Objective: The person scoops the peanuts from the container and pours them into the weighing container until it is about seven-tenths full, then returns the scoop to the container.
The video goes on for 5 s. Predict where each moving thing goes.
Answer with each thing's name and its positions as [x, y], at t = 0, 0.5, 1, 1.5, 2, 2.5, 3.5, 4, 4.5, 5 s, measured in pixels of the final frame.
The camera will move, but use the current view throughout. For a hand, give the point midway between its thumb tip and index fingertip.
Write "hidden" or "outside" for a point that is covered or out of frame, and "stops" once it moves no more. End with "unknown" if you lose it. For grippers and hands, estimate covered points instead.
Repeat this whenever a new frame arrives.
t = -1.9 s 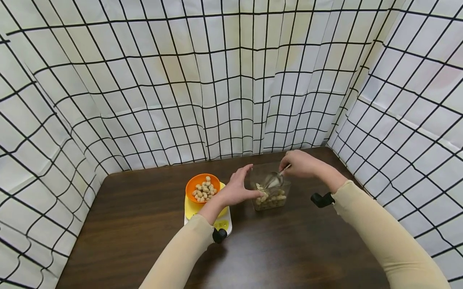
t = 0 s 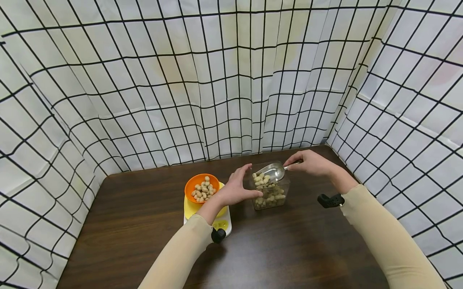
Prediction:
metal scoop: [274, 171] [276, 170] [276, 165] [269, 162] [249, 161] [232, 166] [219, 171] [237, 161] [274, 153] [272, 171]
scoopful of peanuts: [260, 178] [262, 176] [262, 170] [254, 167] [234, 166] [217, 172] [201, 190] hidden hidden hidden
left hand: [248, 177] [248, 177] [247, 177] [226, 171] [189, 176] [187, 190] stops
right hand: [276, 167] [278, 165] [280, 162] [272, 158] [253, 158] [235, 164] [223, 165] [242, 155] [279, 149] [274, 163]

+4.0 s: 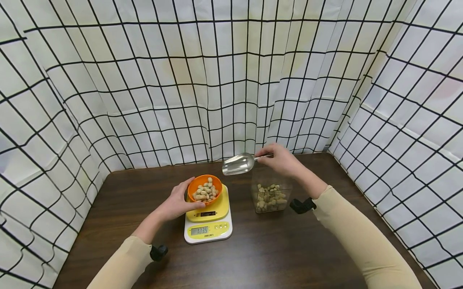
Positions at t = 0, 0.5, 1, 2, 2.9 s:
metal scoop: [242, 163] [279, 157] [276, 174] [271, 187] [269, 186]
right hand: [247, 158] [284, 153] [278, 167] [271, 170] [296, 167]

